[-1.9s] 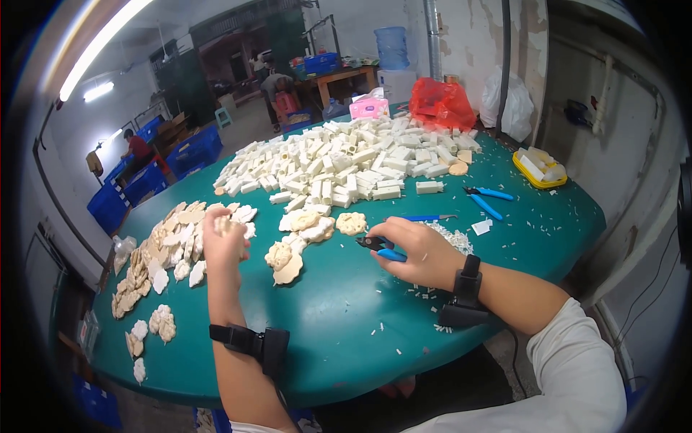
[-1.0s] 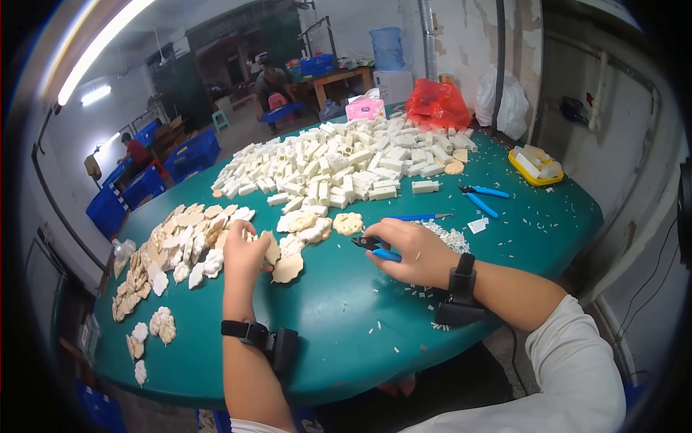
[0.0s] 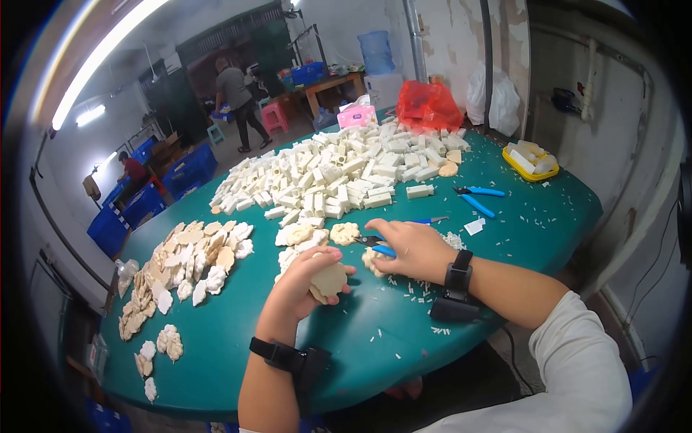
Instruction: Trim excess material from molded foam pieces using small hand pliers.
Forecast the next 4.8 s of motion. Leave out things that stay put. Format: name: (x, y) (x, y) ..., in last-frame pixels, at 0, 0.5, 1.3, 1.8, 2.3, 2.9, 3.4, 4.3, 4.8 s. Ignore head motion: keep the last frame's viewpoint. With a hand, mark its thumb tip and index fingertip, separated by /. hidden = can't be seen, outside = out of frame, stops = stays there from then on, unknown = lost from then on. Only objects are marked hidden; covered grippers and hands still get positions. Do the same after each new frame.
blue-handled cutting pliers: (375, 245) (369, 283) (398, 241) (398, 234) (397, 226) (385, 238) (378, 252) stops
stack of cream scalloped foam pieces: (327, 279) (312, 270) (352, 292) (333, 274) (327, 269) (314, 269) (322, 278) stops
cream flower-shaped foam piece: (372, 260) (381, 300) (375, 263) (361, 246) (353, 245) (324, 249) (329, 266) stops
left hand: (339, 252)/(337, 254) (313, 244)/(316, 244) (361, 264)/(376, 263) (341, 261)/(341, 245) (333, 258)/(328, 239) (308, 251)/(323, 229) (309, 263)/(327, 237) stops
right hand: (376, 262)/(373, 229) (374, 306)/(369, 274) (375, 263)/(372, 228) (378, 245)/(378, 217) (376, 238)/(375, 217) (368, 255)/(369, 234) (365, 274)/(364, 242) unknown

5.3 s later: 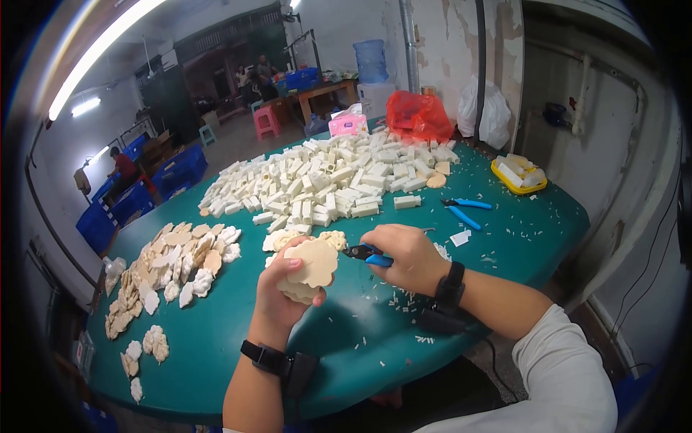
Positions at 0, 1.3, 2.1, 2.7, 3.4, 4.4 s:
blue-handled cutting pliers: (367, 254) (358, 269) (358, 269) (363, 280) (356, 287) (359, 279)
cream flower-shaped foam piece: (314, 263) (326, 271) (328, 272) (327, 270) stops
left hand: (296, 260)/(311, 239) (325, 268)/(320, 253) (322, 266)/(320, 255) (316, 262)/(318, 250) stops
right hand: (372, 266)/(363, 243) (369, 279)/(359, 258) (368, 279)/(368, 263) (366, 284)/(335, 249) (367, 293)/(325, 267) (366, 289)/(334, 264)

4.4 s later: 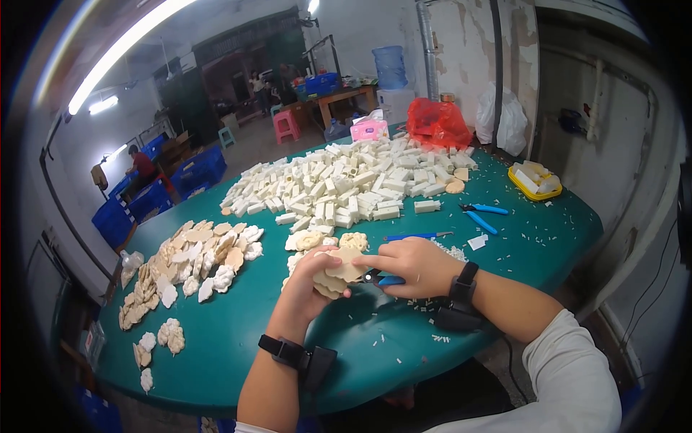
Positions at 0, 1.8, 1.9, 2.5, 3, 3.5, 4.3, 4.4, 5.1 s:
blue-handled cutting pliers: (379, 278) (377, 286) (377, 286) (378, 266) (377, 268) (377, 263) (371, 263) (372, 261) (358, 264)
stack of cream scalloped foam pieces: (333, 275) (331, 278) (331, 278) (309, 257) (296, 253) (287, 249) (280, 249) (280, 250) (274, 255)
cream flower-shaped foam piece: (346, 265) (340, 268) (340, 268) (311, 244) (297, 241) (285, 240) (278, 241) (279, 241) (272, 249)
left hand: (336, 260)/(340, 249) (333, 262)/(338, 251) (332, 261)/(338, 250) (300, 245)/(316, 234) (269, 234)/(297, 228) (254, 230)/(288, 224) (256, 233)/(272, 231) (255, 233)/(275, 228) (251, 236)/(284, 233)
right hand: (386, 289)/(356, 263) (380, 294)/(349, 271) (380, 294)/(349, 271) (380, 279)/(367, 234) (378, 282)/(365, 240) (379, 277)/(367, 238) (374, 275)/(371, 256) (373, 273)/(371, 255) (364, 279)/(365, 257)

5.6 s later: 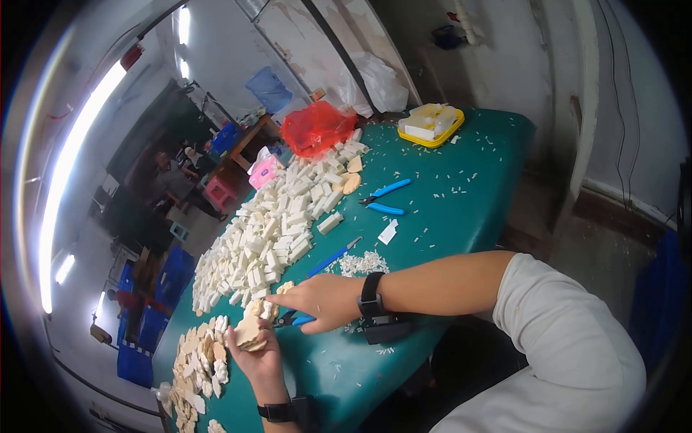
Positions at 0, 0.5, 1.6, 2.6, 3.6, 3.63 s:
blue-handled cutting pliers: (295, 318) (316, 333) (313, 325) (299, 315) (410, 182) (429, 180)
stack of cream scalloped foam pieces: (251, 334) (288, 329) (283, 327) (236, 338) outside outside
cream flower-shaped foam piece: (248, 330) (286, 322) (280, 322) (233, 333) outside outside
left hand: (221, 329)/(240, 316) (261, 311)/(281, 306) (257, 312)/(272, 306) (209, 330)/(221, 326) outside outside
right hand: (306, 327)/(274, 301) (329, 340)/(285, 329) (324, 330)/(280, 313) (311, 324)/(268, 297) (393, 176)/(367, 146) (407, 184)/(385, 153)

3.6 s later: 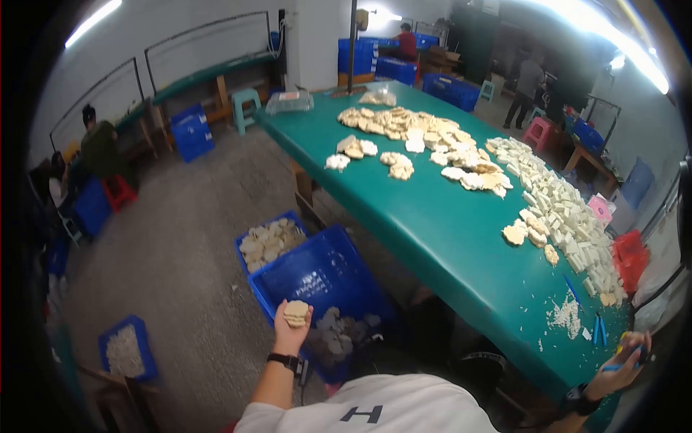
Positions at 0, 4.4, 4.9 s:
blue-handled cutting pliers: (630, 359) (580, 322) (580, 322)

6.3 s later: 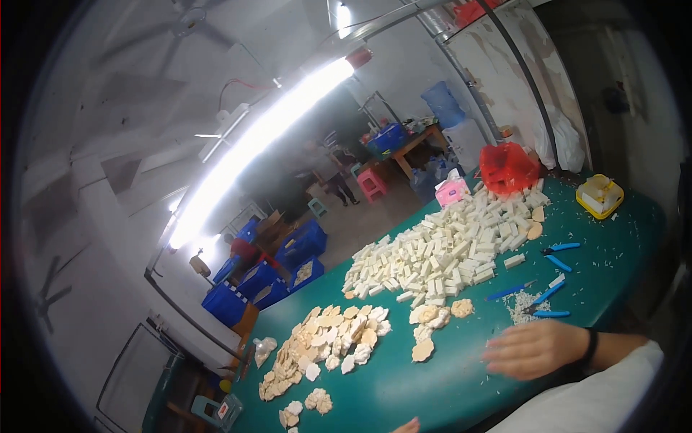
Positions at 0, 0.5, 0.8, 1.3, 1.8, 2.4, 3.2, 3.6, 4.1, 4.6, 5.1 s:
blue-handled cutting pliers: (540, 305) (540, 305) (541, 310) (525, 286) (465, 285) (465, 303) (464, 304) (464, 304) (464, 304) (465, 302) (467, 289)
cream flower-shaped foam piece: (427, 314) (427, 314) (427, 314) (427, 314) (428, 310) (427, 307) (439, 316) (439, 317) (439, 316) (438, 314) (440, 304)
left hand: outside/(410, 430) (388, 349)/(392, 344) (411, 301)/(418, 302) (428, 309)/(421, 305) (439, 316)/(431, 310) (431, 305)/(437, 303) (444, 314)/(448, 309) (445, 315)/(449, 310) (445, 315)/(448, 309) (442, 311)/(447, 308) (424, 296)/(449, 296)
right hand: (516, 376)/(501, 364) (537, 308)/(532, 279) (548, 326)/(546, 295) (536, 294)/(527, 275) (473, 286)/(464, 288) (469, 309)/(460, 302) (470, 316)/(460, 298) (470, 315)/(459, 298) (472, 315)/(459, 297) (472, 312)/(462, 297) (470, 299)/(465, 281)

